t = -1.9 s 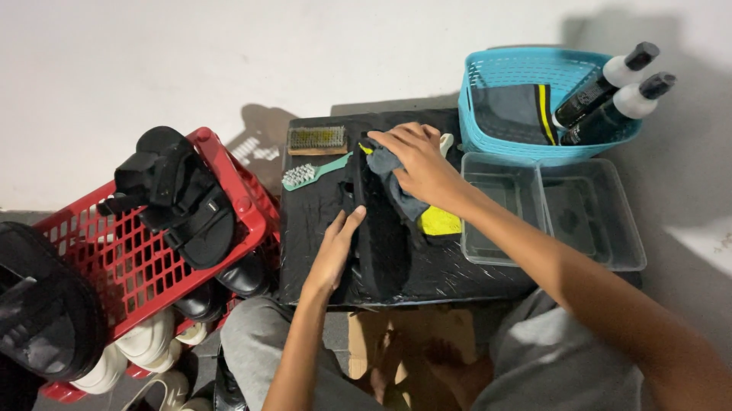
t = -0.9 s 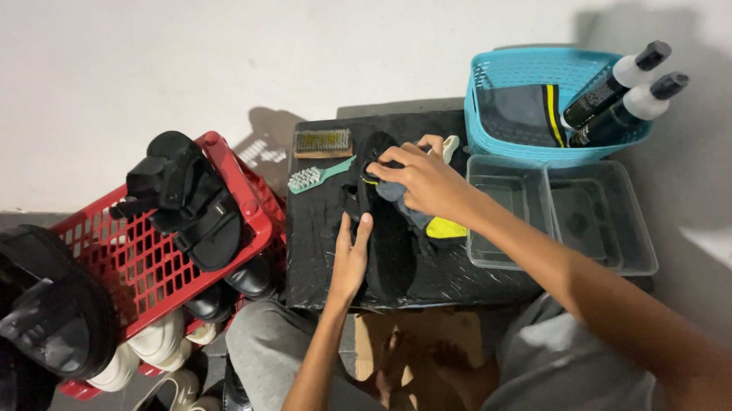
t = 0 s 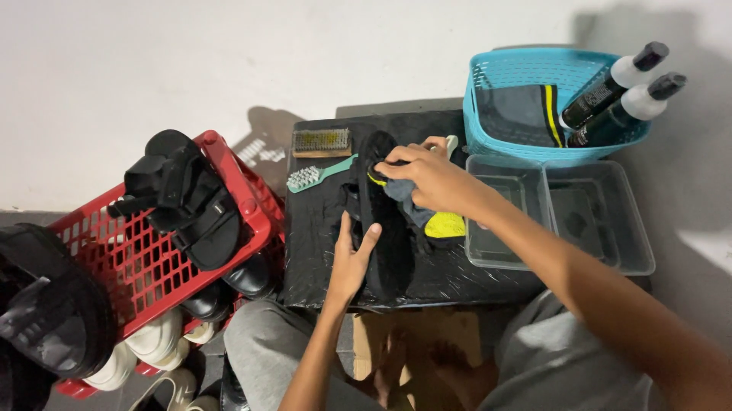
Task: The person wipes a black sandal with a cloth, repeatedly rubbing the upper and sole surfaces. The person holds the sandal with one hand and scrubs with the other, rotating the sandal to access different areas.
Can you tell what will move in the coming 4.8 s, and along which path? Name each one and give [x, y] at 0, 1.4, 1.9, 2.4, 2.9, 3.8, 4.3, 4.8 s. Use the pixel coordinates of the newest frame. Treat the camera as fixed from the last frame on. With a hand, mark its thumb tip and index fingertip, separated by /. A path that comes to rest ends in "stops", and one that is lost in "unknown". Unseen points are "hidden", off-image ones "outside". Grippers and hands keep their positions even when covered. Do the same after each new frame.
grey and yellow cleaning cloth: [405, 191] [397, 193] [391, 181] [401, 181] [385, 186] [386, 198] [397, 147] [388, 183]
right hand: [415, 175]/[385, 165] [409, 190]/[378, 179] [404, 186]/[375, 161] [415, 180]/[390, 151] [394, 189]/[372, 168] [406, 201]/[369, 172] [393, 125]/[408, 95] [389, 242]/[374, 149]

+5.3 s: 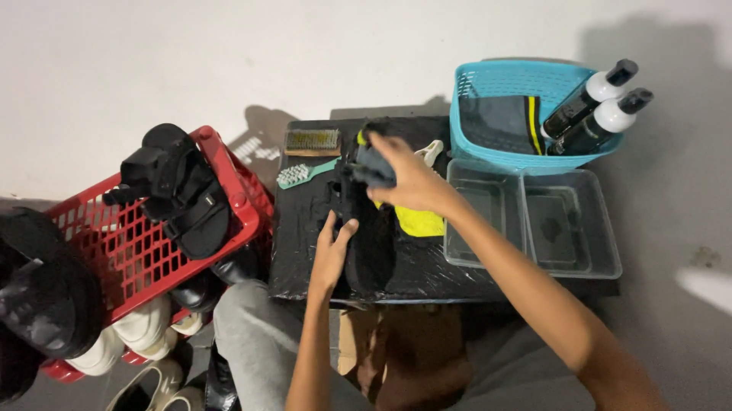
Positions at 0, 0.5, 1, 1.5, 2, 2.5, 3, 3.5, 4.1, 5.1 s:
grey and yellow cleaning cloth: [376, 166] [389, 186] [391, 176] [380, 170] [381, 175] [382, 157] [379, 162] [386, 181] [390, 179] [396, 171]
left hand: [357, 218]/[334, 212] [363, 221]/[345, 207] [374, 223]/[343, 204] [366, 223]/[341, 204] [365, 220]/[341, 201] [366, 222]/[339, 204] [366, 222]/[340, 204] [366, 221]/[338, 207] [363, 226]/[340, 205] [370, 221]/[339, 208]
right hand: [367, 201]/[371, 137] [395, 219]/[390, 167] [399, 213]/[403, 153] [378, 209]/[373, 141] [375, 190]/[364, 159] [359, 178]/[386, 138] [355, 186]/[381, 142] [374, 201]/[377, 170] [382, 200]/[378, 167] [395, 193]/[381, 123]

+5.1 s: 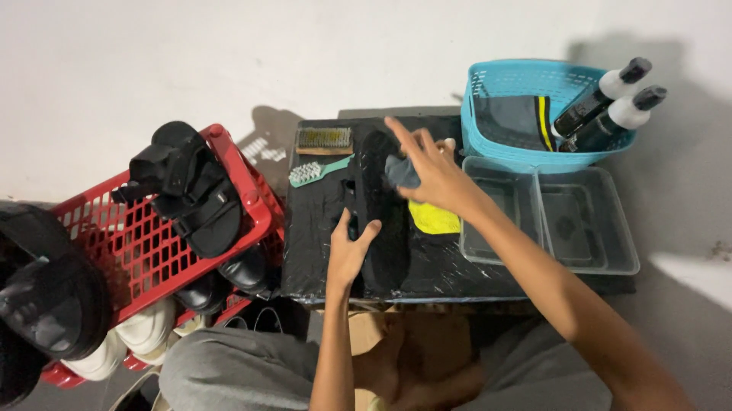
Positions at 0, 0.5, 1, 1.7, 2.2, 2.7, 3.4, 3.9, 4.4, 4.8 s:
grey and yellow cleaning cloth: [404, 170] [413, 144] [409, 175] [396, 160] [398, 184] [385, 169] [379, 192] [378, 169] [379, 153] [381, 182]
left hand: [379, 219]/[347, 208] [380, 218]/[349, 203] [377, 223]/[350, 205] [380, 222]/[352, 204] [385, 213]/[355, 192] [377, 215]/[348, 203] [379, 218]/[354, 195] stops
right hand: [403, 192]/[390, 124] [395, 156]/[415, 89] [409, 203]/[397, 137] [392, 191]/[388, 129] [403, 199]/[385, 169] [385, 196]/[386, 152] [387, 206]/[374, 165] [370, 206]/[380, 146] [399, 173]/[373, 132] [404, 206]/[370, 169]

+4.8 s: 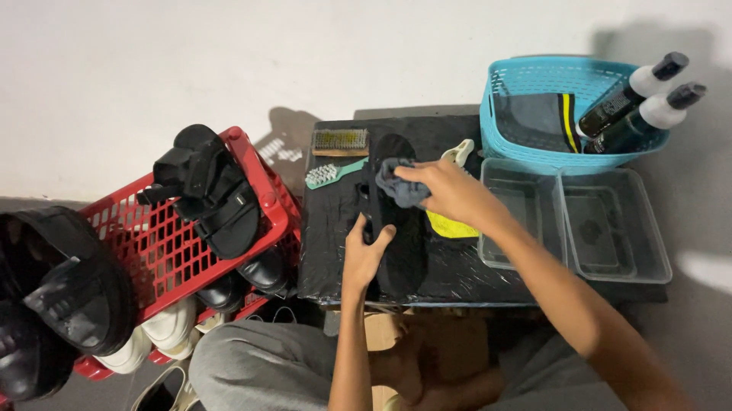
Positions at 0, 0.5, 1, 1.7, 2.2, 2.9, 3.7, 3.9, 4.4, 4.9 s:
grey and yellow cleaning cloth: [403, 183] [407, 140] [397, 155] [404, 160] [401, 171] [409, 185] [412, 182] [408, 182] [396, 188] [397, 188]
left hand: [398, 224]/[377, 200] [399, 222]/[376, 199] [399, 222]/[377, 198] [392, 215]/[366, 199] [395, 217]/[374, 197] [391, 230]/[373, 208] [396, 230]/[369, 210] [391, 231]/[363, 216] [397, 228]/[371, 205] [396, 231]/[373, 207]
right hand: [425, 207]/[391, 169] [390, 155]/[415, 112] [405, 187]/[406, 146] [397, 174]/[416, 150] [402, 213]/[400, 136] [411, 222]/[385, 171] [412, 193]/[396, 161] [407, 194]/[394, 162] [389, 214]/[391, 181] [385, 210]/[386, 160]

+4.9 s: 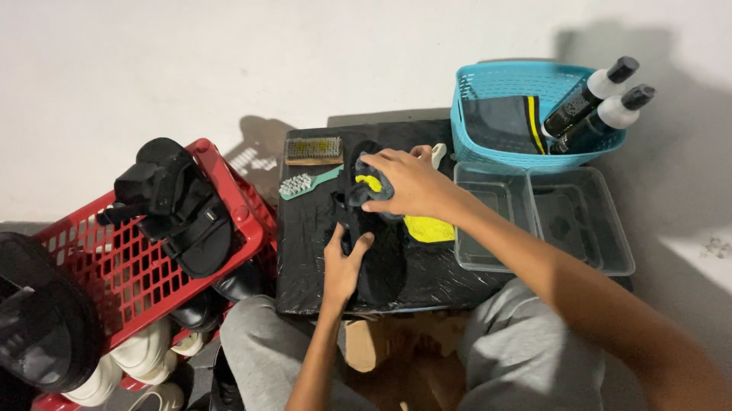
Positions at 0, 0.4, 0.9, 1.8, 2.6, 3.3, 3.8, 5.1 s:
grey and yellow cleaning cloth: [374, 187] [373, 179] [377, 188] [376, 183] [372, 183] [370, 183] [371, 179] [379, 167]
right hand: [363, 209]/[362, 160] [375, 195]/[365, 167] [377, 205]/[368, 173] [375, 200]/[370, 168] [364, 192]/[360, 166] [370, 198]/[368, 167] [369, 192]/[368, 166] [356, 170]/[362, 139]

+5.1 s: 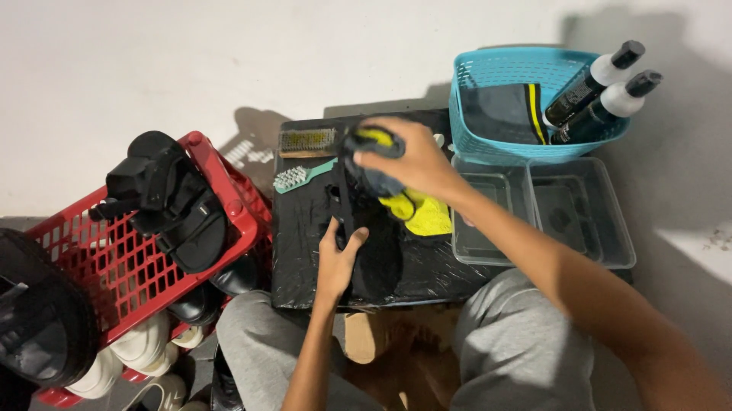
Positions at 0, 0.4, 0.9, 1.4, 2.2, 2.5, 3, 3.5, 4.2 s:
grey and yellow cleaning cloth: [376, 159] [370, 172] [369, 166] [370, 167] [369, 176] [367, 172] [379, 171] [378, 180] [380, 195]
right hand: [353, 162]/[359, 130] [393, 225]/[352, 134] [386, 193]/[359, 142] [373, 201]/[361, 142] [372, 201]/[362, 165] [368, 215]/[335, 157] [379, 205]/[365, 175] [378, 198]/[360, 166] [379, 207]/[359, 186]

